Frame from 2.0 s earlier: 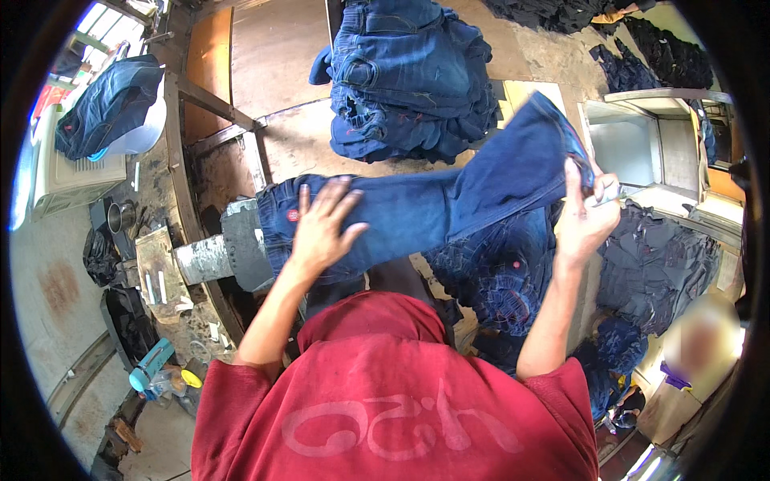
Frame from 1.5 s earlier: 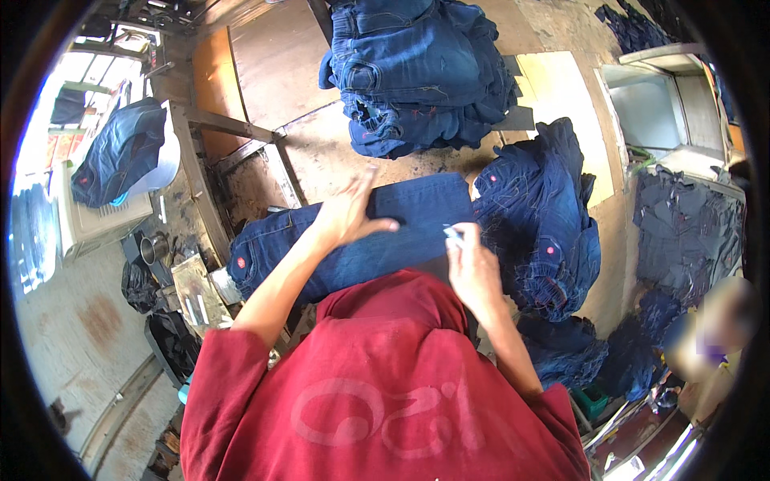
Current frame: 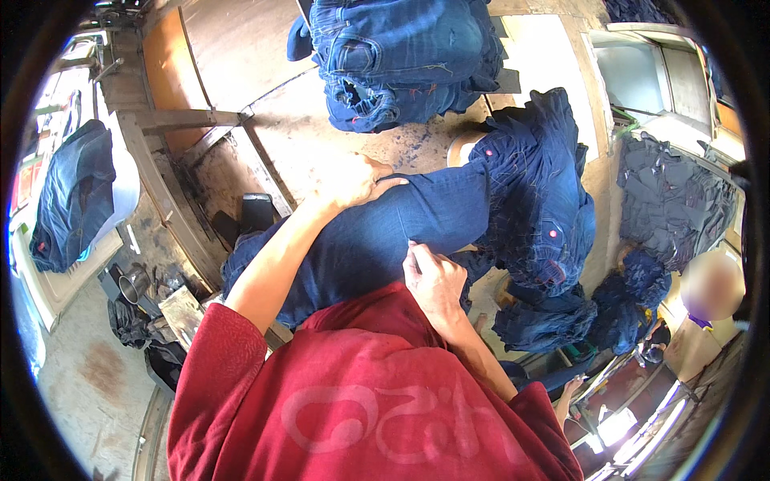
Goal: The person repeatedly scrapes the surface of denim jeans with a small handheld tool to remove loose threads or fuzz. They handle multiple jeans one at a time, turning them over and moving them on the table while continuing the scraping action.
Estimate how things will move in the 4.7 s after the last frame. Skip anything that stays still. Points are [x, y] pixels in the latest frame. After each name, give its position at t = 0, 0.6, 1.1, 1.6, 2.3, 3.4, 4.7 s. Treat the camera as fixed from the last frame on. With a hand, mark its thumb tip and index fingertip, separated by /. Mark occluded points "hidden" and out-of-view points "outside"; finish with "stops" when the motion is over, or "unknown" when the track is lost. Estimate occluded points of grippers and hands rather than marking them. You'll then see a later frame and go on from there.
small scraping tool: [413, 245] [407, 221] [410, 226] [413, 223] [487, 227] [333, 248] [340, 241]
left hand: [405, 185]/[389, 176] [404, 185]/[388, 175] [404, 185]/[387, 176] [403, 185]/[385, 176] [299, 252]/[295, 250] [337, 221]/[329, 205] [337, 213]/[328, 200]
right hand: [410, 243]/[412, 240] [409, 232]/[410, 231] [411, 232]/[413, 235] [411, 231]/[414, 234] [495, 206]/[487, 224] [338, 256]/[336, 249] [340, 247]/[343, 250]

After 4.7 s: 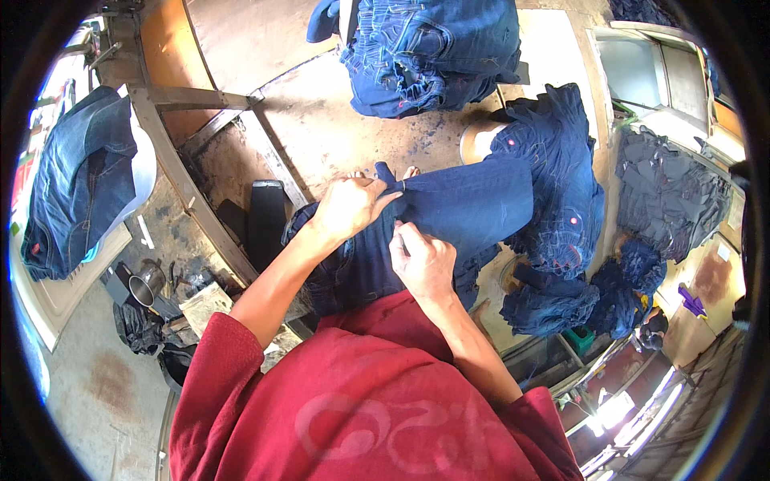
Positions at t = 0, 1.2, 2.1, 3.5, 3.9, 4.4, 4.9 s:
blue denim jeans: [415, 222] [415, 217] [413, 221] [414, 228] [403, 226] [416, 235] [431, 236]
small scraping tool: [398, 226] [406, 231] [406, 236] [444, 230] [451, 224] [468, 220] [498, 244]
left hand: [391, 198]/[380, 184] [389, 195]/[378, 184] [389, 191]/[379, 180] [391, 221]/[377, 206] [336, 278]/[296, 266] [354, 296]/[372, 279] [396, 302]/[405, 277]
right hand: [398, 232]/[401, 236] [404, 234]/[408, 237] [406, 240]/[407, 239] [434, 240]/[447, 227] [437, 223]/[447, 212] [465, 223]/[448, 223] [495, 247]/[477, 245]

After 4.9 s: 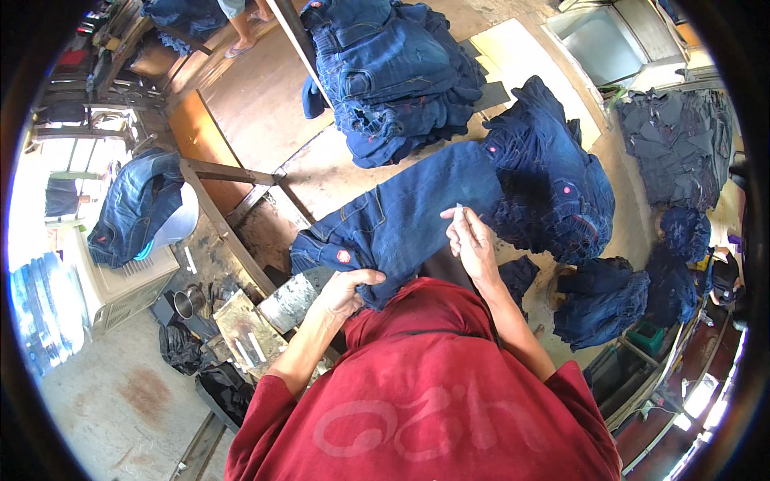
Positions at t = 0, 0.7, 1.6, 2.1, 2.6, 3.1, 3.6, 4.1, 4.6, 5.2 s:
small scraping tool: [460, 210] [443, 223] [387, 257] [409, 247] [396, 279] [405, 261] [472, 192] [455, 200] [465, 197] [488, 190]
left hand: [378, 280]/[389, 262] [365, 289]/[369, 263] [362, 290]/[361, 267] [362, 291]/[362, 269] [358, 300]/[360, 277] [356, 302]/[357, 277] [324, 242]/[298, 246] [423, 221]/[419, 218] [465, 214]/[449, 201] [436, 223]/[439, 230]
right hand: [455, 212]/[441, 218] [441, 223]/[426, 230] [379, 266]/[386, 264] [403, 248]/[411, 247] [394, 277]/[401, 275] [402, 260]/[408, 258] [458, 196]/[469, 189] [441, 205]/[447, 212] [454, 195]/[460, 203] [469, 190]/[486, 202]

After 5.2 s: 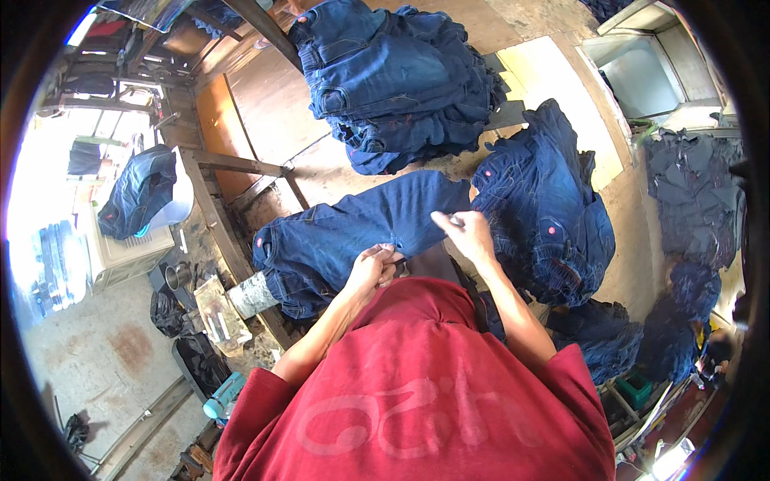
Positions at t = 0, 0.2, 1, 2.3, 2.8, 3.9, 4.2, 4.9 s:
blue denim jeans: [357, 232] [358, 230] [356, 233] [372, 243] [435, 218] [355, 250] [339, 246] [338, 235]
small scraping tool: [454, 220] [428, 231] [432, 235] [491, 183] [547, 220] [342, 284] [365, 258] [324, 233]
left hand: [390, 247]/[391, 254] [400, 244]/[400, 250] [406, 243]/[409, 248] [293, 279]/[304, 274] [428, 247]/[439, 235] [297, 328]/[297, 314] [270, 231]/[248, 208] [355, 189]/[335, 201]
right hand: [431, 218]/[450, 233] [414, 228]/[433, 241] [419, 234]/[436, 244] [477, 173]/[480, 194] [538, 201]/[533, 222] [336, 288]/[348, 287] [363, 262]/[366, 257] [326, 241]/[325, 238]

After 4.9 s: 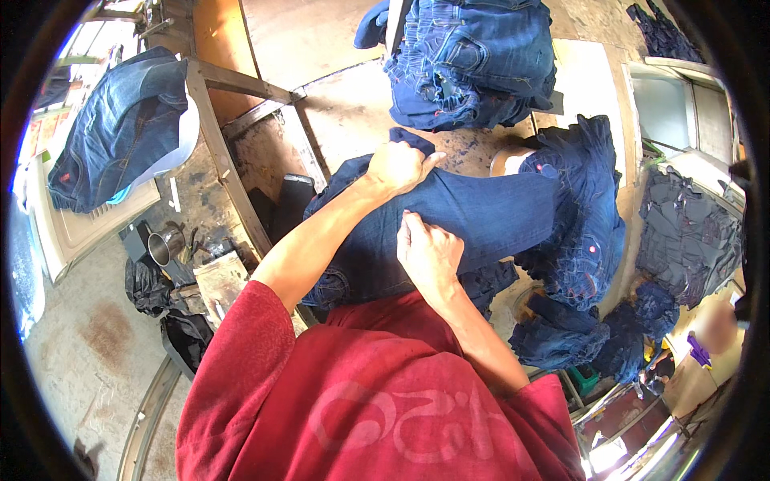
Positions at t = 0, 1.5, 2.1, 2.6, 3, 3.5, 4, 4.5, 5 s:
small scraping tool: [407, 215] [421, 240] [424, 246] [424, 248] [458, 238] [439, 236] [462, 253] [453, 256] [456, 260]
left hand: [443, 164]/[408, 168] [440, 157]/[409, 169] [438, 154]/[410, 168] [439, 157]/[409, 169] [435, 169]/[413, 156] [382, 259]/[376, 253] [443, 268]/[429, 245] [408, 271]/[407, 272] [414, 275]/[416, 277]
right hand: [408, 226]/[407, 222] [420, 253]/[420, 246] [424, 257]/[423, 250] [426, 255]/[424, 249] [452, 248]/[464, 235] [435, 233]/[440, 235] [442, 247]/[444, 247] [434, 254]/[437, 251] [437, 259]/[440, 257]

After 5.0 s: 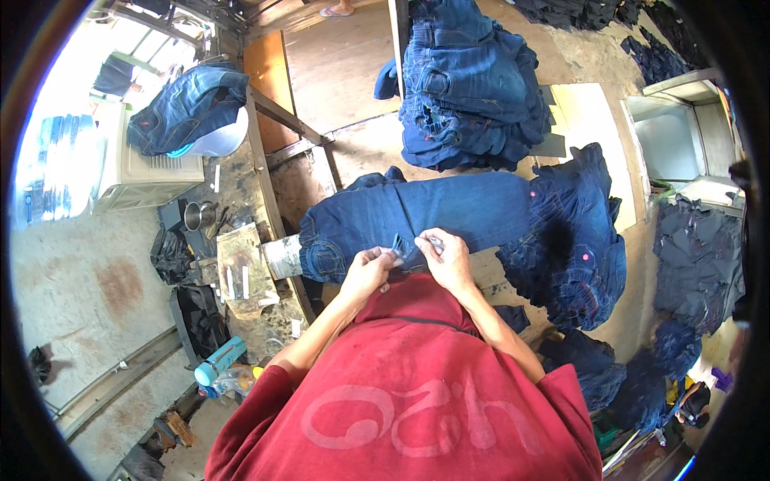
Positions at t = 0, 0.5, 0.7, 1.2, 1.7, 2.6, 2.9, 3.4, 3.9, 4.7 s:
blue denim jeans: [411, 219] [414, 221] [415, 222] [423, 221] [514, 204] [480, 62] [474, 86] [466, 92] stops
small scraping tool: [434, 243] [463, 235] [537, 242] [541, 210] [629, 201] [573, 97] [523, 118] [624, 290] [614, 271] [470, 272]
blue denim jeans: [575, 238] [575, 238] [575, 238] [575, 238] [575, 238] [575, 238] [575, 238] [575, 238] [581, 249] [421, 226]
left hand: [395, 252]/[399, 257] [364, 266]/[363, 260] [295, 248]/[277, 247] [312, 220]/[294, 227] [433, 189]/[425, 188] [454, 87]/[449, 50] [445, 116]/[442, 83] [434, 110]/[432, 79] [576, 253]/[570, 252] [344, 216]/[347, 209]
right hand: [416, 239]/[421, 241] [448, 233]/[451, 227] [525, 221]/[522, 235] [532, 196]/[529, 210] [627, 187]/[615, 193] [553, 89]/[563, 106] [506, 115]/[516, 117] [612, 295]/[624, 289] [605, 275]/[617, 271] [451, 272]/[460, 273]

